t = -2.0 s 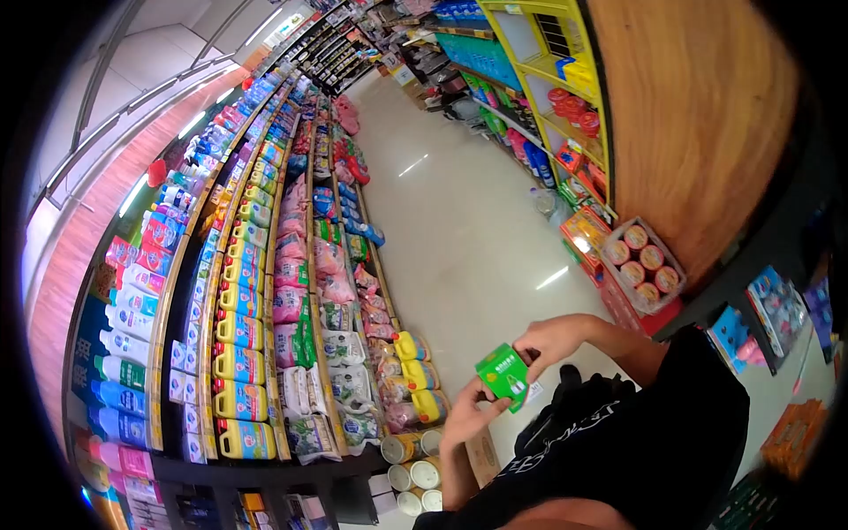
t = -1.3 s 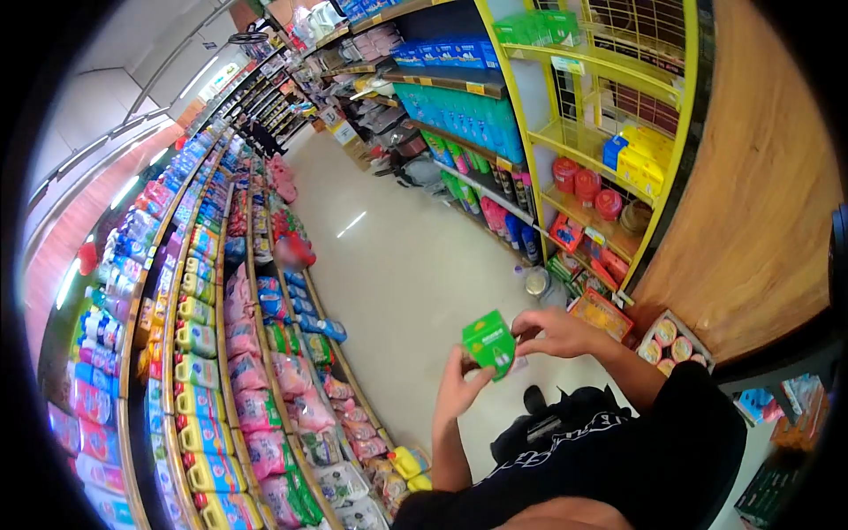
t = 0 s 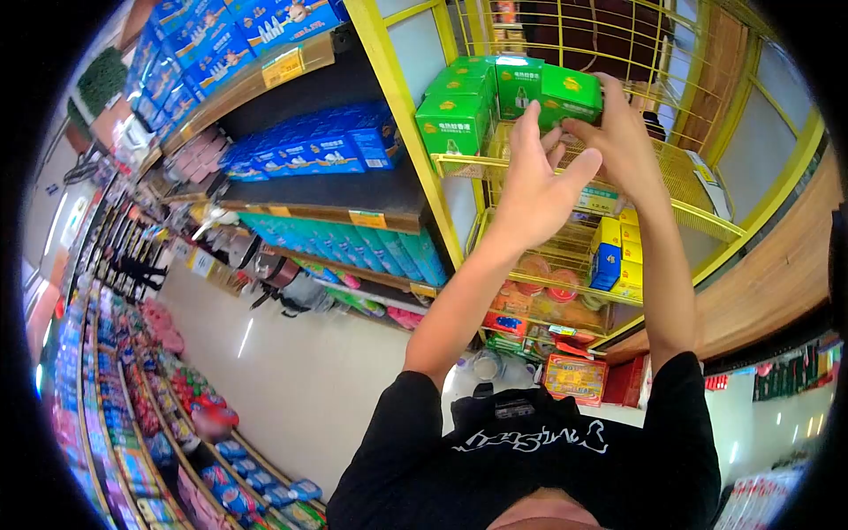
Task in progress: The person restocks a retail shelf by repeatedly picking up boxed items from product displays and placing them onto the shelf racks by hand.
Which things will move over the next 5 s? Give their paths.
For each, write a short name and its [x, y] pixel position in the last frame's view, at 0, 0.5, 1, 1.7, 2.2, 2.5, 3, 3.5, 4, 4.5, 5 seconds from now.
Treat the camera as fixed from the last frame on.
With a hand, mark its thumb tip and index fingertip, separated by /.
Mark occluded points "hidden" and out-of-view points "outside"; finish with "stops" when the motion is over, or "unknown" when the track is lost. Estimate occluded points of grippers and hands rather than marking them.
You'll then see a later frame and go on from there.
green mosquito repellent box: [570, 97] [528, 83] [516, 95] stops
left hand: [589, 152]/[539, 104] [543, 146]/[505, 103] [567, 345]/[552, 314] [721, 487]/[726, 472] unknown
right hand: [571, 120]/[593, 81] [527, 109]/[537, 85] [640, 417]/[648, 354] [719, 507]/[737, 485] unknown

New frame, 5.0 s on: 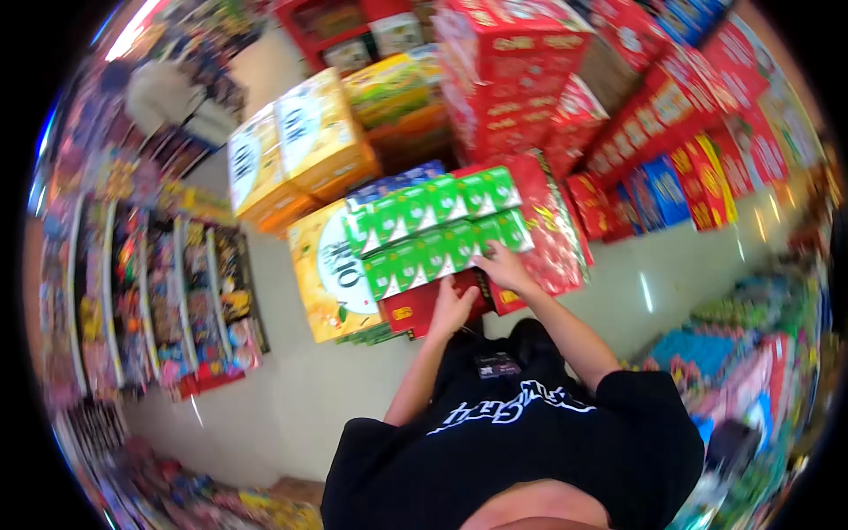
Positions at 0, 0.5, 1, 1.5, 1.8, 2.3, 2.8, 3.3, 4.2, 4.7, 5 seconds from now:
green mosquito repellent box: [464, 246] [470, 263] [441, 418] [358, 489] [306, 479] [248, 501] [200, 493] [162, 467] [112, 437] [87, 403] [78, 391]
left hand: [476, 288]/[452, 274] [484, 286]/[468, 289] [457, 435]/[447, 444] [381, 500]/[371, 491] [315, 483]/[310, 478] [245, 507]/[259, 502] [196, 497]/[206, 495] [161, 471]/[166, 471] [116, 444]/[113, 442] [91, 411]/[87, 407] [82, 397]/[79, 392]
right hand: [472, 258]/[484, 243] [490, 273]/[488, 265] [464, 432]/[444, 415] [368, 491]/[353, 483] [310, 486]/[299, 477] [247, 501]/[242, 493] [200, 495]/[196, 488] [163, 470]/[161, 464] [117, 443]/[114, 439] [91, 409]/[89, 407] [80, 396]/[76, 390]

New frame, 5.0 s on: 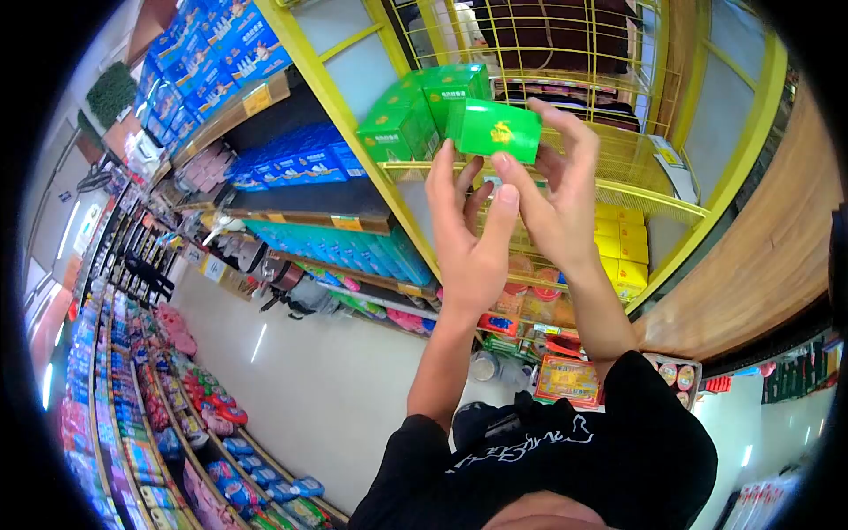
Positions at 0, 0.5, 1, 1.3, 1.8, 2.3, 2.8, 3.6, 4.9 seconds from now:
green mosquito repellent box: [494, 131] [421, 110] [439, 120] [439, 120] hidden hidden hidden hidden hidden
left hand: [508, 191]/[449, 143] [426, 138]/[438, 119] [431, 218]/[429, 164] [626, 457]/[639, 332] unknown
right hand: [501, 161]/[540, 111] [444, 103]/[467, 86] [442, 155]/[476, 111] [604, 425]/[680, 337] unknown

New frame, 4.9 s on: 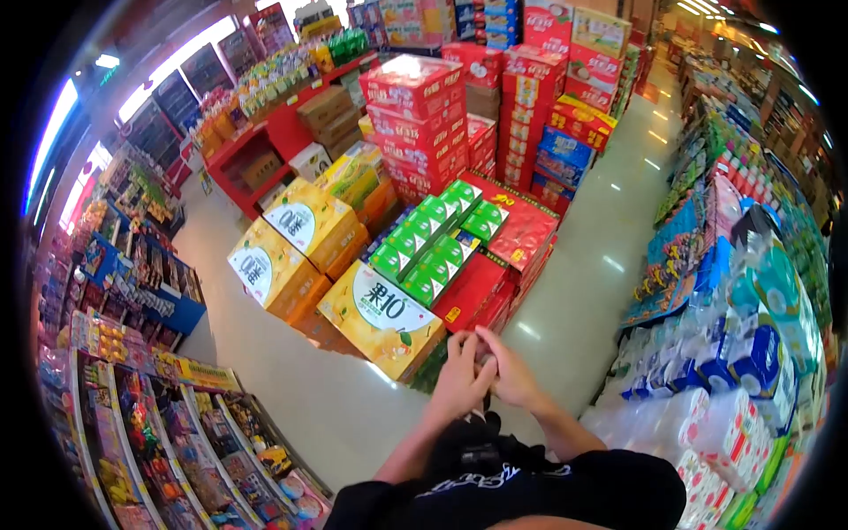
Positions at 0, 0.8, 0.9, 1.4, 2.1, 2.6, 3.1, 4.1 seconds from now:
row of three green boxes: [435, 269] [431, 267] [433, 271] [441, 268] outside outside hidden hidden
left hand: [494, 364]/[475, 334] [424, 288]/[404, 294] [425, 285]/[405, 290] [447, 281]/[418, 289] [442, 525]/outside unknown
right hand: [474, 369]/[480, 328] [452, 259]/[453, 229] [459, 268]/[454, 237] [461, 262]/[451, 230] [446, 513]/[370, 477] outside unknown

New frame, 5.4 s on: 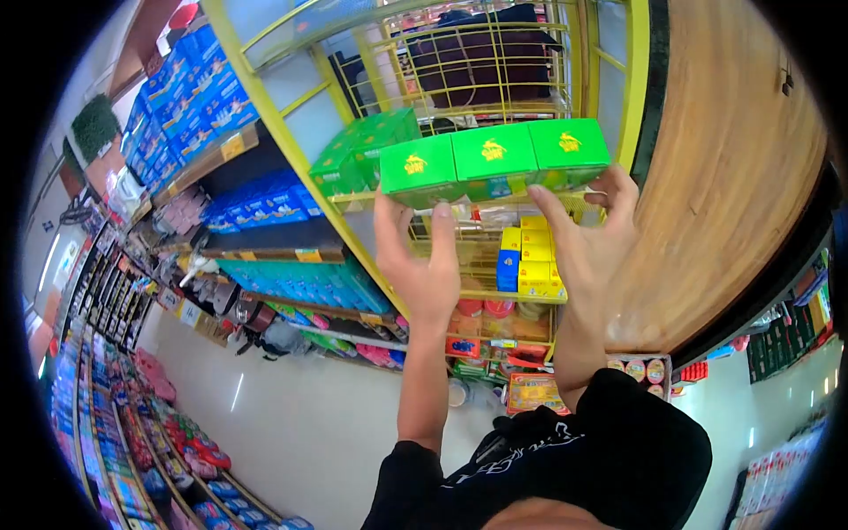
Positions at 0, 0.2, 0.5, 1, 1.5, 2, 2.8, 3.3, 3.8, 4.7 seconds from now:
row of three green boxes: [494, 162] [476, 111] [468, 109] [440, 120] [451, 127] [466, 129] [478, 131] hidden hidden hidden
left hand: [443, 206]/[390, 179] [434, 143]/[395, 125] [438, 127]/[415, 113] [468, 157]/[428, 140] [470, 164]/[441, 159] [471, 167]/[447, 149] [524, 193]/[526, 173] [688, 490]/[702, 472] [751, 444]/[751, 434] unknown
right hand: [538, 189]/[600, 159] [515, 139]/[563, 110] [502, 139]/[541, 116] [479, 144]/[509, 118] [489, 142]/[508, 134] [502, 144]/[521, 129] [519, 215]/[527, 170] [750, 484]/[755, 476] [797, 430]/[800, 422] unknown

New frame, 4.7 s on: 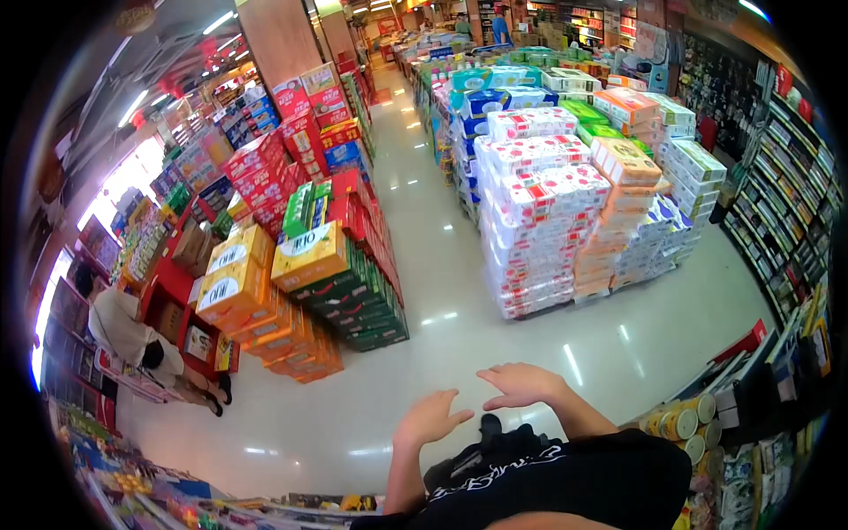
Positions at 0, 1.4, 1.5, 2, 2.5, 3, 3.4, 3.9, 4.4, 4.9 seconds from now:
pair of green boxes: [322, 189] [322, 189] [322, 189] [322, 189] [321, 188] [326, 171] [341, 160] [399, 158] [430, 218] [571, 385]
left hand: [470, 414]/[453, 392] [361, 170]/[346, 175] [356, 169]/[340, 174] [342, 183]/[327, 196] [335, 184]/[329, 196] [339, 168]/[337, 176] [358, 155]/[359, 161] [411, 156]/[426, 154] [437, 217]/[477, 205] [552, 374]/[620, 358]
right hand: [486, 409]/[484, 376] [379, 169]/[377, 160] [373, 164]/[370, 155] [338, 163]/[330, 159] [329, 183]/[328, 186] [332, 164]/[326, 169] [346, 153]/[332, 161] [394, 158]/[377, 159] [426, 211]/[398, 218] [535, 375]/[517, 400]

